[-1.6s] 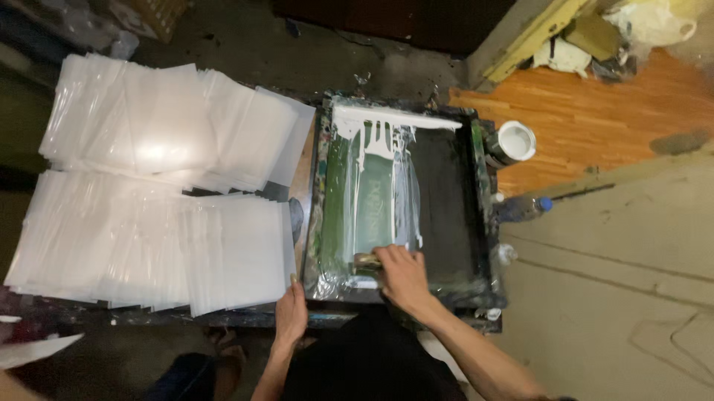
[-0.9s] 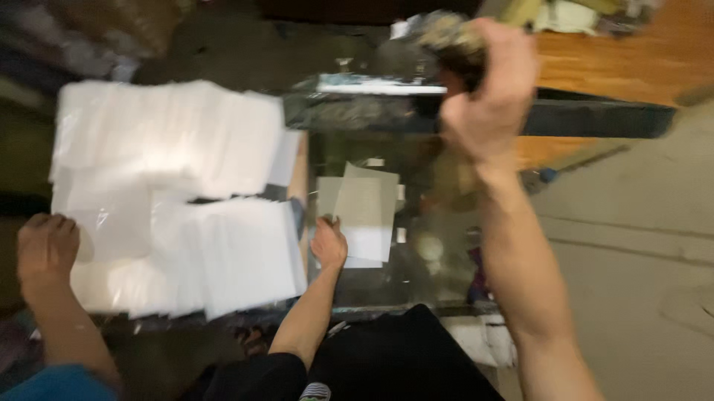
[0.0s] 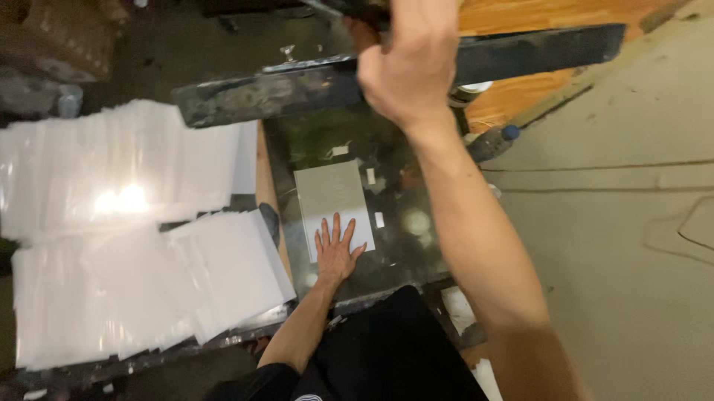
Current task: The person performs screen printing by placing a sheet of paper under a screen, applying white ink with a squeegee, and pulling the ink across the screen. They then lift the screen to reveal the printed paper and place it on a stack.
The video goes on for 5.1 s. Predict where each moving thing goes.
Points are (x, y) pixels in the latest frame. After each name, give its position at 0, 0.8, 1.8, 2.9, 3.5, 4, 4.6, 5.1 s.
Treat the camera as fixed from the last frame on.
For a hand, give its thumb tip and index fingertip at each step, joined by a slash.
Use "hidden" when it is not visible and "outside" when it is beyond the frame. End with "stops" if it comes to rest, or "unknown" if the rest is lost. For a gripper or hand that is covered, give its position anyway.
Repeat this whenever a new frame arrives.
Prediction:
screen printing frame: (396, 76) (389, 68) (375, 184) (368, 179) (381, 176) (405, 106) (372, 75) (408, 82)
wooden squeegee: (363, 9) (367, 8) (335, 99) (335, 147) (372, 233) (364, 40) outside outside
translucent white sheet: (334, 209) (338, 201) hidden hidden hidden (339, 203) (168, 291) hidden
left hand: (364, 245)/(352, 220) (364, 232)/(357, 213) (332, 299)/(314, 282) (335, 297)/(315, 288) (313, 265)/(278, 262) (322, 228)/(311, 240) (206, 286)/(169, 294) (359, 241)/(350, 214)
right hand: (359, 22)/(386, 7) (360, 10)/outside (348, 113)/(342, 93) (349, 157)/(338, 135) (394, 236)/(374, 220) (391, 69)/(385, 20) (377, 10)/outside (391, 19)/outside

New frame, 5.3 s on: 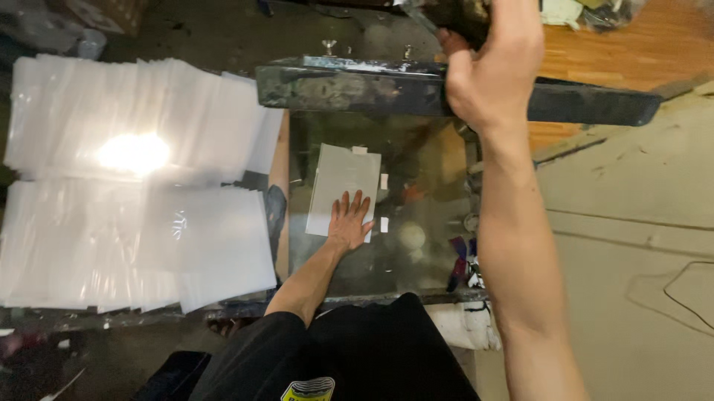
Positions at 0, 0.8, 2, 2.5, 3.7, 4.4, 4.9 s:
screen printing frame: (452, 89) (418, 142) (380, 176) (380, 182) (413, 105) (435, 114) (441, 115)
wooden squeegee: (452, 16) (420, 135) (356, 218) (361, 248) (449, 27) (432, 51) (444, 53)
translucent white sheet: (344, 192) (355, 226) hidden hidden (271, 207) hidden hidden
left hand: (372, 222)/(367, 198) (360, 237)/(341, 210) (300, 277)/(299, 275) (286, 280)/(299, 290) (237, 240)/(237, 245) (375, 228)/(369, 204) (383, 225)/(373, 201)
right hand: (449, 33)/outside (428, 150)/(435, 131) (363, 228)/(354, 214) (375, 262)/(361, 240) (442, 57)/(452, 25) (432, 69)/(457, 46) (437, 65)/(468, 28)

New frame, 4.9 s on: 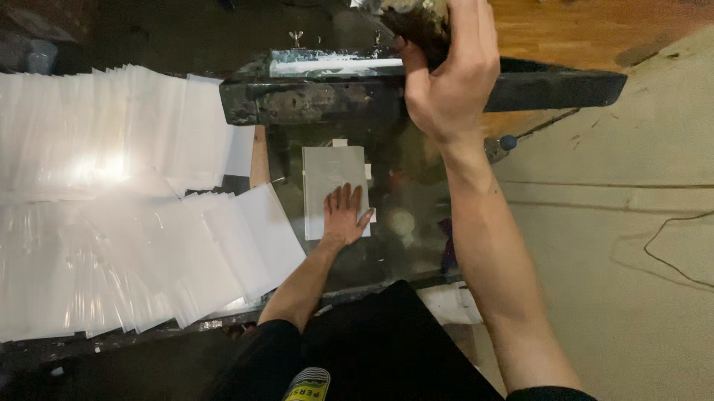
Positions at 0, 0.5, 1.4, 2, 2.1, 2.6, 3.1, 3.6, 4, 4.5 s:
screen printing frame: (418, 87) (411, 113) (364, 169) (363, 166) (364, 168) (367, 171) (421, 102) (438, 59) (420, 48) (431, 67)
wooden squeegee: (415, 20) (397, 49) (351, 230) (336, 202) (340, 236) (347, 234) (421, 57) outside outside outside
translucent white sheet: (336, 192) (334, 190) hidden hidden hidden hidden (337, 188) (337, 194) (163, 253) hidden
left hand: (371, 211)/(359, 187) (340, 223)/(325, 198) (311, 278)/(297, 272) (294, 276)/(294, 276) (293, 275)/(292, 276) (294, 273)/(296, 289) (309, 201)/(294, 204) (313, 211)/(305, 217) (194, 251)/(152, 258) (360, 220)/(352, 195)
right hand: (408, 34)/outside (397, 70)/(421, 36) (372, 240)/(354, 226) (349, 218)/(337, 194) (356, 238)/(340, 222) (367, 260)/(349, 227) (429, 81)/(442, 45) (438, 7)/outside outside (422, 12)/outside

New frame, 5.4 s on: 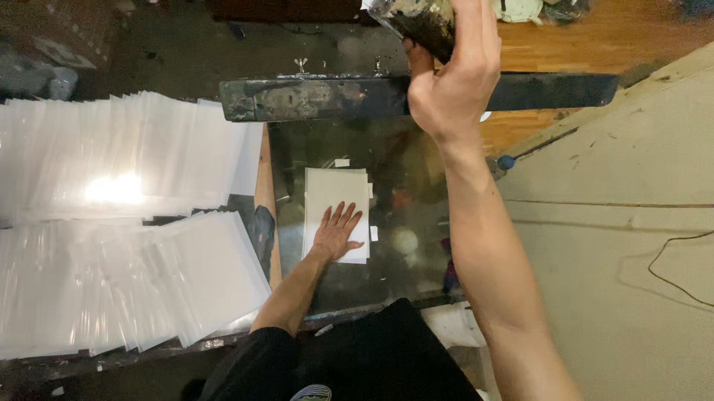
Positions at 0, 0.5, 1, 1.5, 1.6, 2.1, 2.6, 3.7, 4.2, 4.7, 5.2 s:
screen printing frame: (415, 95) (414, 96) (386, 174) (365, 187) (365, 188) (364, 186) (370, 180) (428, 105) (415, 103) (412, 105) (381, 175)
wooden squeegee: (415, 22) (414, 25) (381, 210) (347, 207) (340, 169) (336, 185) (365, 246) (409, 40) (402, 31) (403, 34) (364, 223)
translucent white sheet: (337, 214) (336, 213) (340, 262) (340, 262) (340, 262) (340, 262) (340, 262) (340, 262) (336, 212) (336, 213) hidden
left hand: (361, 243)/(360, 212) (362, 238)/(358, 208) (316, 280)/(284, 247) (318, 298)/(297, 296) (304, 296)/(292, 292) (294, 294)/(294, 291) (274, 296)/(276, 276) (271, 255)/(241, 239) (341, 248)/(320, 226) (344, 247)/(320, 224) (323, 291)/(315, 269)
right hand: (414, 44)/outside (412, 47)/(443, 1) (388, 217)/(392, 199) (359, 218)/(350, 202) (352, 190)/(345, 161) (350, 195)/(337, 180) (384, 256)/(372, 234) (410, 60)/(440, 24) (404, 56)/(425, 8) (407, 55)/(430, 1) (370, 233)/(373, 212)

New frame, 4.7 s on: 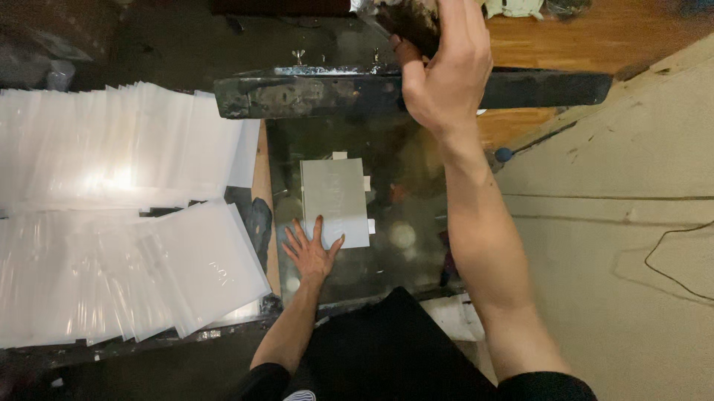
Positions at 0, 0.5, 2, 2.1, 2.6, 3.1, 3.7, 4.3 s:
screen printing frame: (411, 91) (380, 165) (363, 182) (364, 182) (400, 120) (393, 115) (363, 183) (368, 193)
wooden squeegee: (402, 18) (362, 214) (339, 227) (350, 249) (407, 72) (399, 58) (368, 255) (336, 104)
translucent white sheet: (335, 204) hidden hidden hidden (339, 204) (152, 160) hidden hidden
left hand: (344, 239)/(319, 216) (322, 282)/(314, 260) (291, 283)/(294, 307) (287, 282)/(288, 307) (314, 212)/(302, 219) (121, 179)/(98, 192) (331, 297)/(313, 274) (327, 306)/(307, 288)
right hand: (405, 40)/outside (368, 223)/(371, 201) (349, 241)/(345, 219) (364, 259)/(359, 241) (418, 89)/(438, 64) (403, 71)/(430, 53) (376, 262)/(379, 244) (338, 112)/(333, 82)

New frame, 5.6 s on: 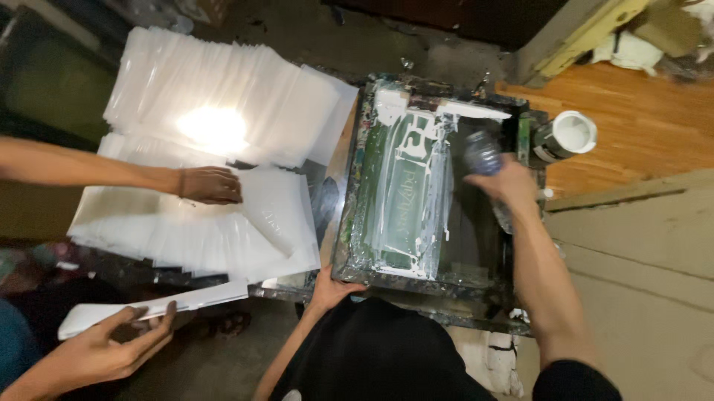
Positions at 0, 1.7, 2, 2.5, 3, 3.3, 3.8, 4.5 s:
screen printing frame: (437, 192) (424, 196) (422, 198) (446, 192) (490, 147) (507, 139) (506, 136) (443, 192)
plastic bottle with blue cap: (489, 169) (570, 176) (558, 202) (570, 207) stops
translucent white sheet: (273, 221) (273, 221) (273, 221) (273, 221) (293, 229) (379, 219) (396, 212) hidden
left hand: (371, 290)/(355, 267) (352, 286)/(337, 282) (336, 273)/(341, 275) (346, 262)/(347, 247) (324, 257)/(307, 221) (403, 249)/(395, 207) (422, 227)/(411, 197) (329, 260)/(345, 267)
right hand: (466, 183)/(500, 166) (547, 178)/(583, 166) (546, 201)/(583, 193) (571, 243)/(614, 252) (558, 154)/(571, 147) (559, 134)/(567, 131) (567, 131)/(564, 134) (428, 226)/(428, 221)

